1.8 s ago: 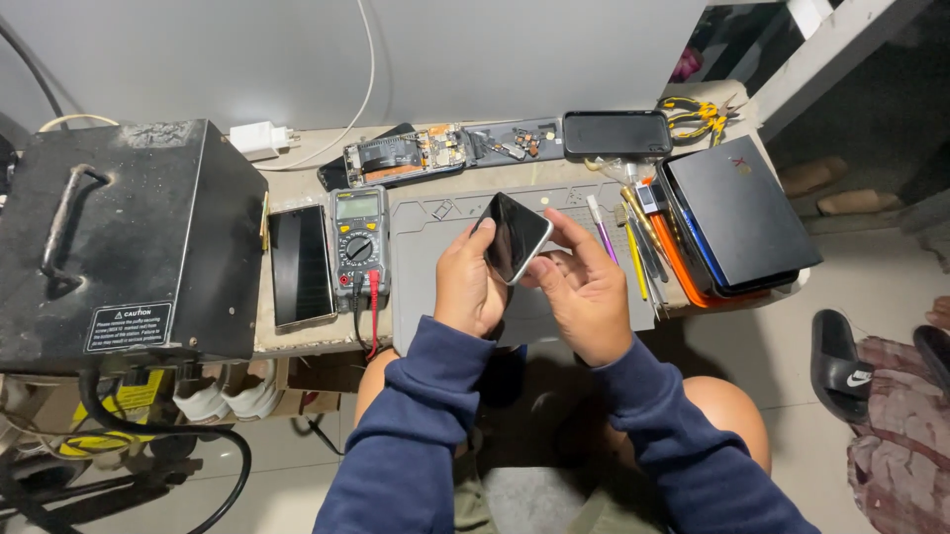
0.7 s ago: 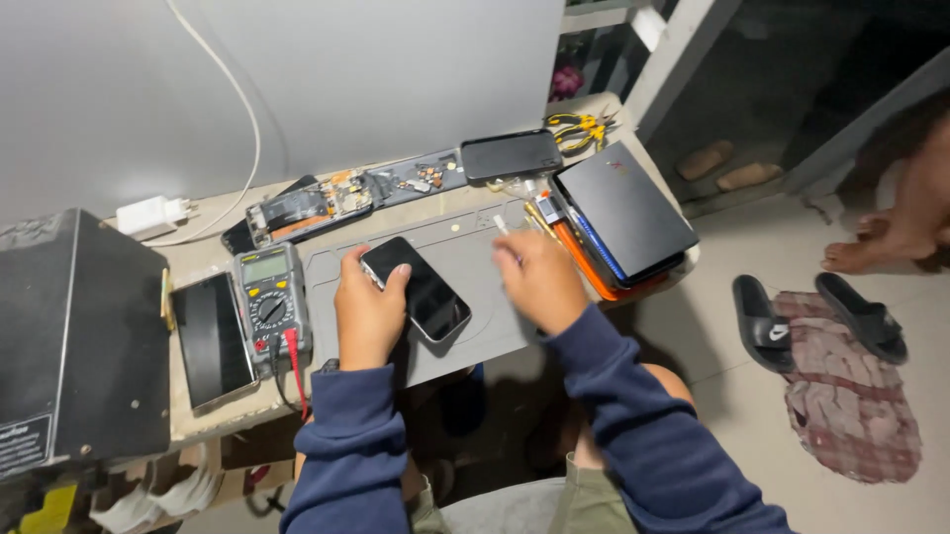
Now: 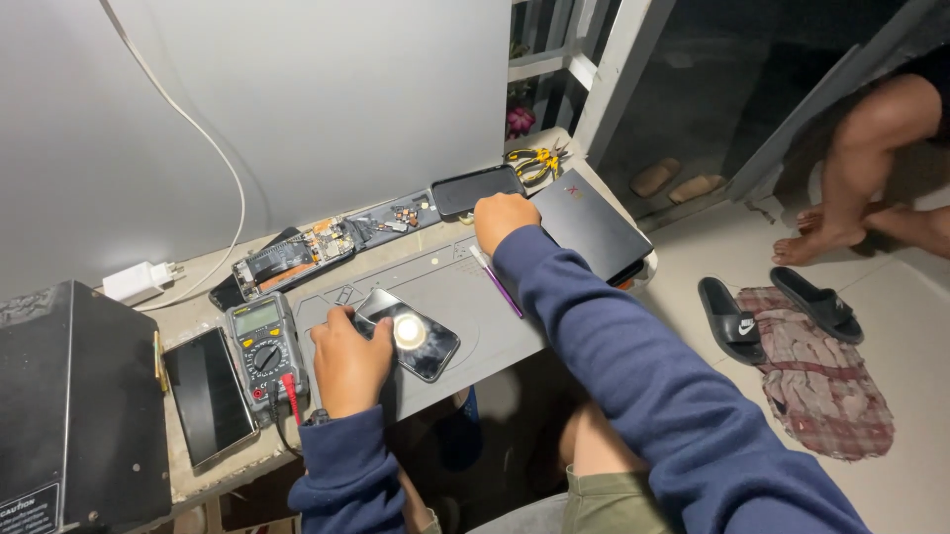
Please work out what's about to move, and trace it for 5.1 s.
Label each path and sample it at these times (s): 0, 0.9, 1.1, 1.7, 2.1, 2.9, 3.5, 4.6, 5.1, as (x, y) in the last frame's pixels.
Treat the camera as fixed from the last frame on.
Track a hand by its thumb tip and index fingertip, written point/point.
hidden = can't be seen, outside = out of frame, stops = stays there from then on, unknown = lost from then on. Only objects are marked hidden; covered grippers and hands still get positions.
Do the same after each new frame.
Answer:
gold precision screwdriver: hidden (453, 263) (445, 293) (457, 309) (457, 305) (461, 308) (497, 260) (468, 295) (470, 300)
left hand: (386, 325)/(348, 315) (418, 292)/(404, 275) (449, 297)/(438, 272) (444, 304)/(445, 301) (441, 303)/(443, 301) (443, 304)/(445, 302) (421, 295)/(421, 285) (440, 303)/(442, 293) (447, 306)/(450, 297)
right hand: (495, 225)/(496, 233) (464, 273)/(452, 259) (463, 295)/(437, 287) (461, 308)/(449, 307) (470, 306)/(455, 294) (468, 307)/(458, 311) (500, 252)/(513, 228) (472, 279)/(489, 294) (481, 305)/(465, 273)

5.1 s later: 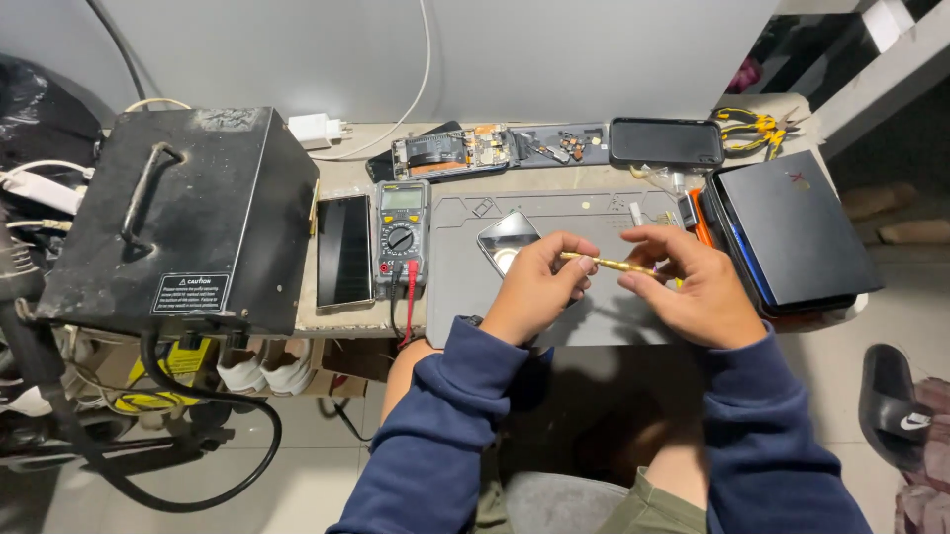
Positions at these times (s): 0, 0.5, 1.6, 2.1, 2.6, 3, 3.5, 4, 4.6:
black-screened smartphone with silver frame: (512, 248) (512, 248) (512, 248) (539, 286) (538, 289) (535, 283) (530, 263) (523, 244) (543, 254)
gold precision screwdriver: (616, 266) (611, 267) (600, 274) (594, 279) (580, 279) (577, 265) (601, 245) (661, 209) (643, 216)
left hand: (586, 261)/(593, 253) (582, 263)/(589, 255) (570, 293)/(573, 226) (527, 336)/(563, 265) (535, 335)/(558, 271) (539, 340)/(556, 260) (543, 304)/(568, 222) (557, 265)/(556, 194) (565, 277)/(570, 209)
right hand: (627, 275)/(625, 234) (613, 272)/(609, 242) (612, 285)/(600, 275) (596, 290)/(590, 278) (582, 288)/(579, 280) (586, 281)/(575, 275) (595, 254)/(574, 239) (661, 211)/(655, 198) (613, 223)/(630, 208)

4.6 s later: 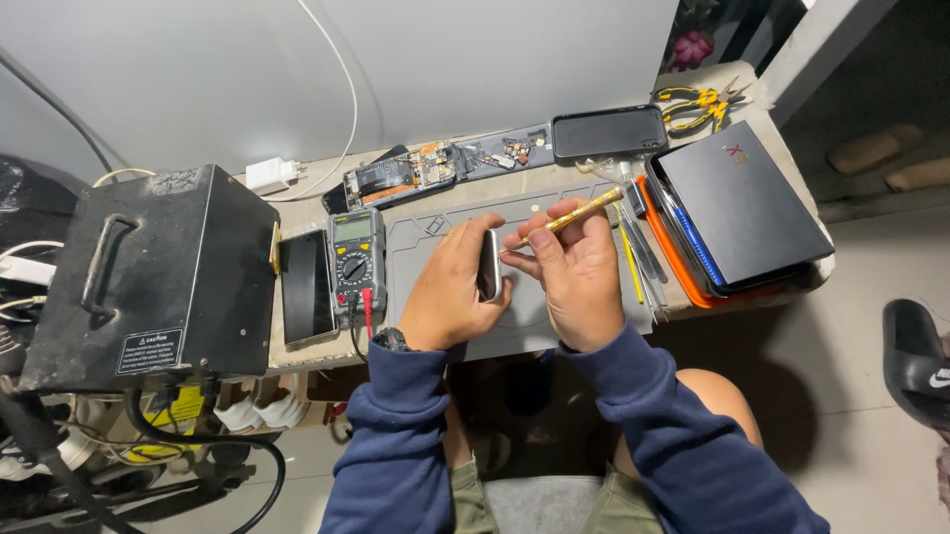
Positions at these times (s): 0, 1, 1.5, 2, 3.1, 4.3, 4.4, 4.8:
left hand: (508, 286)/(504, 219) (510, 287)/(497, 226) (511, 289)/(493, 229) (510, 286)/(487, 230) stops
right hand: (538, 229)/(555, 212) (524, 226)/(578, 177) (537, 217)/(599, 168) (546, 214)/(593, 166) (557, 207)/(591, 169) (547, 211)/(589, 161) stops

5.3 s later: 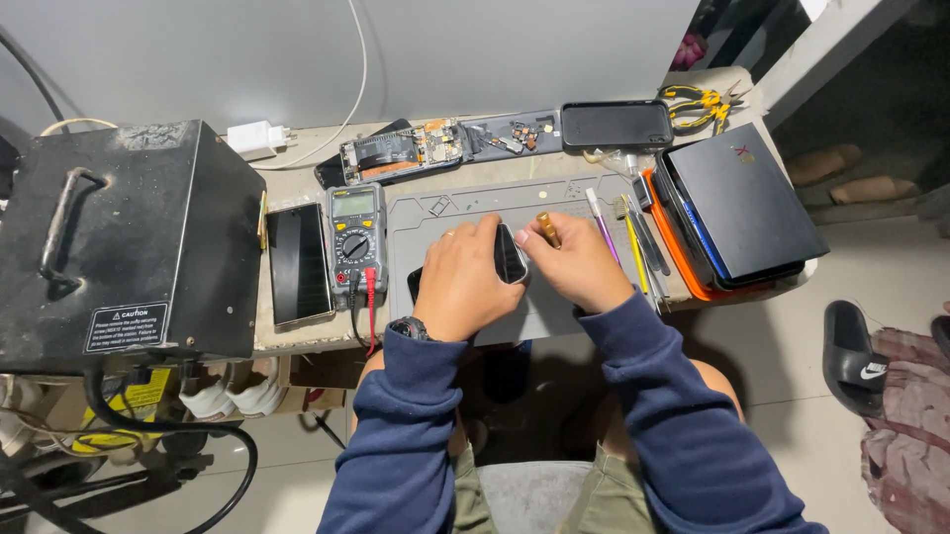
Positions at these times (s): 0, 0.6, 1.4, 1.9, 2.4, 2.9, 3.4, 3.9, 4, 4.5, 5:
gold precision screwdriver: (548, 230) (570, 191) hidden hidden (592, 217) (596, 223) (597, 222) (595, 227) (592, 221) (590, 211) (583, 212)
left hand: (516, 274)/(495, 223) (507, 282)/(488, 226) (529, 293)/(489, 228) (512, 278)/(482, 211) (506, 277)/(499, 201) (520, 274)/(517, 204) (520, 273)/(518, 203) (523, 273)/(515, 205) stops
right hand: (527, 235)/(524, 244) (552, 196)/(559, 207) unknown

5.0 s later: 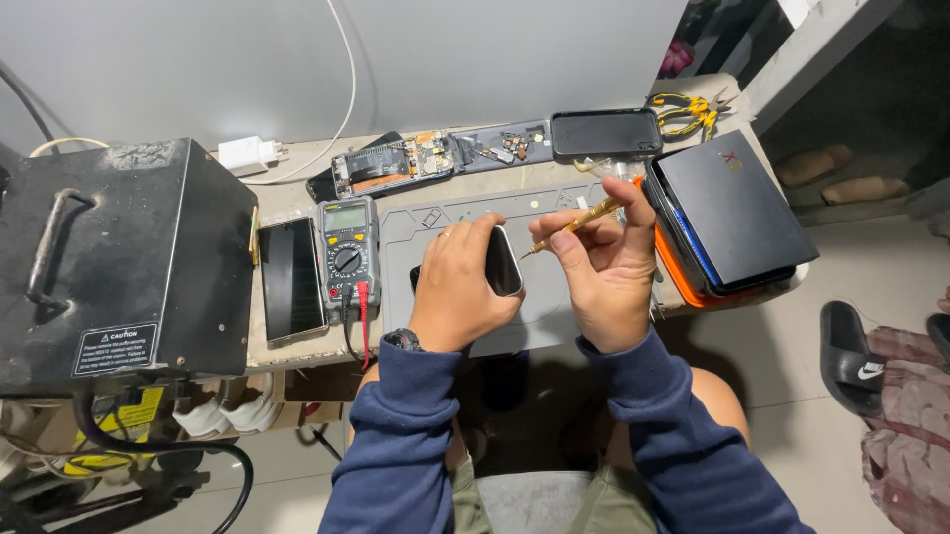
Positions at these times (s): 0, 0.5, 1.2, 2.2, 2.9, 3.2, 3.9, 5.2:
gold precision screwdriver: (573, 225) (579, 223) (575, 215) (572, 212) (574, 212) (574, 213) (572, 211) (552, 245)
right hand: (553, 232)/(612, 181) (557, 226)/(615, 188) (570, 214)/(619, 165) (567, 207)/(618, 163) (567, 207)/(618, 165) (568, 210)/(617, 165) (567, 210)/(617, 166) (519, 251)/(521, 259)

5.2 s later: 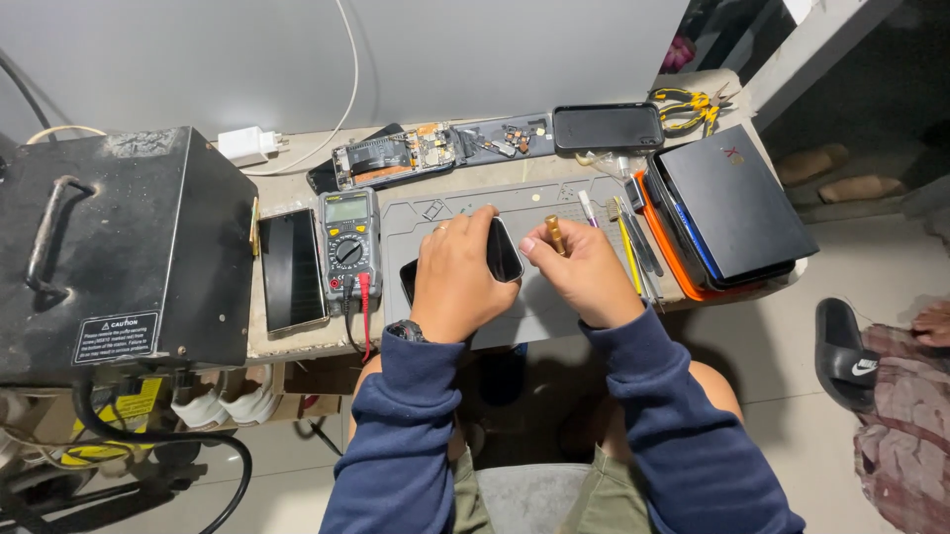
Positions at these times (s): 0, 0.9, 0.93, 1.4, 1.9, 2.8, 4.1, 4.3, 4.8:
black-screened smartphone with silver frame: (497, 252) (489, 251) (488, 251) (483, 249) (500, 253) (559, 295) (485, 200) (483, 207) (467, 217)
gold precision screwdriver: (555, 236) (534, 174) (532, 174) (553, 192) (559, 235) (580, 273) (569, 243) (580, 232) (595, 229)
left hand: (511, 275)/(493, 214) (497, 276)/(479, 213) (496, 275)/(478, 212) (491, 273)/(473, 211) (514, 280)/(495, 211) (577, 328)/(558, 251) (516, 218)/(481, 162) (515, 220)/(483, 168) (497, 226)/(465, 175)
right hand: (522, 242)/(524, 251) (527, 185)/(534, 192) (525, 185)/(532, 193) (552, 204)/(550, 201) (560, 251)/(563, 231) (591, 306)/(588, 289) (579, 268)/(579, 252) (590, 264)/(588, 247) (593, 257)/(597, 248)

